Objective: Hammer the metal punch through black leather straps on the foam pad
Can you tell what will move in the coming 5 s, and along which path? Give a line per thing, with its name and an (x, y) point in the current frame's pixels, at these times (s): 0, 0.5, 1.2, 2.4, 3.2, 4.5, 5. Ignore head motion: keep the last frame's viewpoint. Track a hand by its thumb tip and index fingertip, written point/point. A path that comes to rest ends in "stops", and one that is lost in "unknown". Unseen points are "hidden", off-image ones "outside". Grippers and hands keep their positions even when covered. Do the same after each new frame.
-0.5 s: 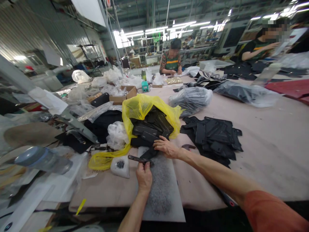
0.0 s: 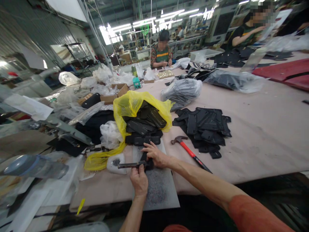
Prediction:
metal punch: (131, 166) (130, 162) (153, 154) (159, 152) (161, 154) (158, 153) (147, 149)
black leather strap: (150, 161) (163, 173) (163, 177) stops
left hand: (141, 163)/(141, 165) (142, 162)/(142, 164) (158, 157)/(159, 154) (160, 156)/(162, 155) (160, 157)/(162, 156) (160, 156)/(161, 155) (154, 152)/(155, 151)
right hand: (153, 160)/(148, 162) (173, 179)/(167, 183) (176, 183)/(166, 179) (191, 162)/(188, 155) (204, 153)/(206, 159) (170, 178)/(167, 160) (167, 197)/(164, 167)

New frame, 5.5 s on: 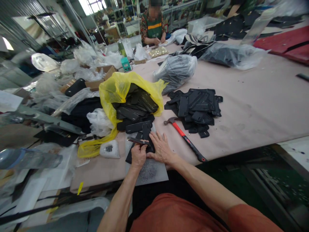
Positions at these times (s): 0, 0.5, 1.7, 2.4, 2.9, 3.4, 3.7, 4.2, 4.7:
metal punch: (138, 141) (141, 145) (144, 145) (150, 143) (151, 142) (152, 143) (149, 142) (147, 143) (138, 139)
red-handled claw hammer: (183, 136) (183, 136) (183, 136) (181, 131) (234, 102) (175, 144) (183, 133) (184, 139) (184, 139)
left hand: (145, 144)/(147, 142) (148, 147)/(150, 145) (149, 147)/(151, 145) (150, 149)/(151, 147) (150, 149)/(151, 147) (150, 149)/(152, 148) (150, 149)/(151, 147) (150, 147)/(152, 144) (144, 142)/(145, 141)
right hand: (146, 154)/(150, 135) (154, 154)/(152, 140) (155, 152)/(154, 140) (180, 132)/(181, 138) (190, 137)/(190, 141) (179, 145)/(186, 151) (183, 138)/(187, 144) (156, 153)/(152, 142) (155, 153)/(151, 143)

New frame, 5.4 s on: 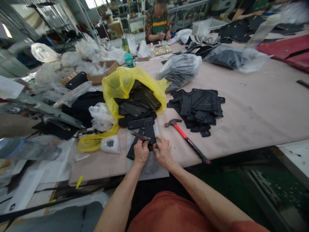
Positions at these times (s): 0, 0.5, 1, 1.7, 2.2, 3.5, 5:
metal punch: (141, 137) (143, 138) (142, 139) (133, 141) (134, 140) (131, 139) (144, 132)
black leather strap: (150, 135) (149, 135) (149, 135) (150, 138) (169, 100) (190, 109) (190, 109)
black leather strap: (140, 124) (140, 124) (140, 124) (140, 124) (140, 124) (156, 154) (151, 152)
left hand: (146, 141)/(148, 138) (148, 143)/(150, 140) (147, 142)/(150, 140) (140, 141)/(142, 139) (140, 141)/(142, 140) (139, 140)/(140, 140) (150, 133)/(152, 133)
right hand: (156, 150)/(154, 150) (193, 170)/(192, 168) (199, 178)/(202, 185) (151, 129)/(153, 125) (163, 108)/(164, 103) (152, 151)/(147, 151) (156, 157)/(156, 141)

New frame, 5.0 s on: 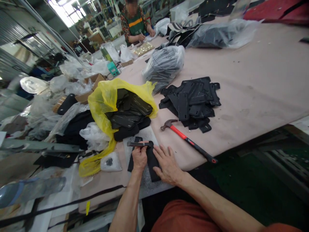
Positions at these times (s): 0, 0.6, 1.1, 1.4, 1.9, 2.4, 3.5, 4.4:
metal punch: (139, 144) (139, 144) (142, 143) (145, 142) (146, 142) (147, 141) (145, 143) (132, 149)
red-handled claw hammer: (185, 139) (185, 139) (185, 139) (185, 137) (181, 115) (188, 126) (183, 134) (183, 134)
black leather strap: (153, 162) (153, 162) (153, 163) (153, 163) (153, 163) (153, 163) (152, 164) (146, 142)
left hand: (145, 145)/(147, 143) (145, 145)/(147, 142) (146, 145)/(149, 143) (147, 145)/(150, 142) (147, 146)/(149, 144) (147, 146)/(149, 144) (146, 146)/(149, 143) (140, 151)/(142, 148)

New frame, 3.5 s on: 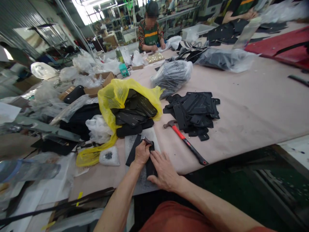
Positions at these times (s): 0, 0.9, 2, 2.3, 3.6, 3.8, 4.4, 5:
metal punch: (147, 141) (135, 145) (142, 147) (146, 144) (149, 144) (149, 146) (146, 143) (144, 145)
red-handled claw hammer: (183, 139) (183, 139) (183, 139) (183, 139) (182, 119) (168, 144) (182, 137) (176, 147)
black leather strap: (151, 163) (147, 141) stops
left hand: (148, 144)/(151, 142) (142, 147)/(144, 145) (147, 149)/(149, 146) (148, 149)/(150, 145) (148, 150)/(150, 148) (148, 150)/(149, 149) (147, 149)/(150, 147) (146, 147)/(148, 144)
right hand: (151, 172)/(151, 154) (147, 158)/(145, 138) (152, 156)/(150, 143) (154, 152)/(152, 141) (172, 137)/(176, 142) (166, 142)/(175, 146) (178, 138)/(179, 144) (151, 153)/(150, 140)

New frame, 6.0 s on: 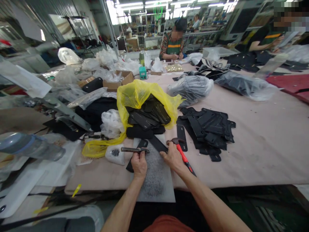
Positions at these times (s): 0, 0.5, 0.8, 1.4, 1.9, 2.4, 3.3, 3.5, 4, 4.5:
metal punch: (135, 150) (123, 154) (136, 156) (137, 152) (149, 144) (150, 144) (155, 144) (156, 144) (157, 144) (158, 145)
red-handled claw hammer: (183, 157) (183, 157) (183, 157) (183, 157) (183, 157) (183, 157) (187, 161) (184, 161) (217, 124) (184, 147)
black leather strap: (158, 144) (204, 114) hidden hidden hidden hidden hidden hidden hidden hidden
black leather strap: (137, 155) (139, 155) (144, 157) (161, 170) (157, 165) (157, 166) stops
left hand: (143, 151)/(144, 150) (133, 156)/(134, 155) (142, 160)/(143, 158) (146, 155)/(147, 153) (156, 146)/(157, 144) (157, 147)/(158, 146) (158, 148)/(159, 145) (158, 148)/(159, 146) stops
right hand: (164, 151)/(167, 146) (202, 126)/(208, 121) (156, 153)/(155, 143) (159, 168)/(158, 154) (161, 163)/(163, 151) (162, 164)/(164, 152) (176, 160)/(178, 151) (189, 162)/(189, 159) (210, 134)/(205, 139) (196, 145)/(199, 150)

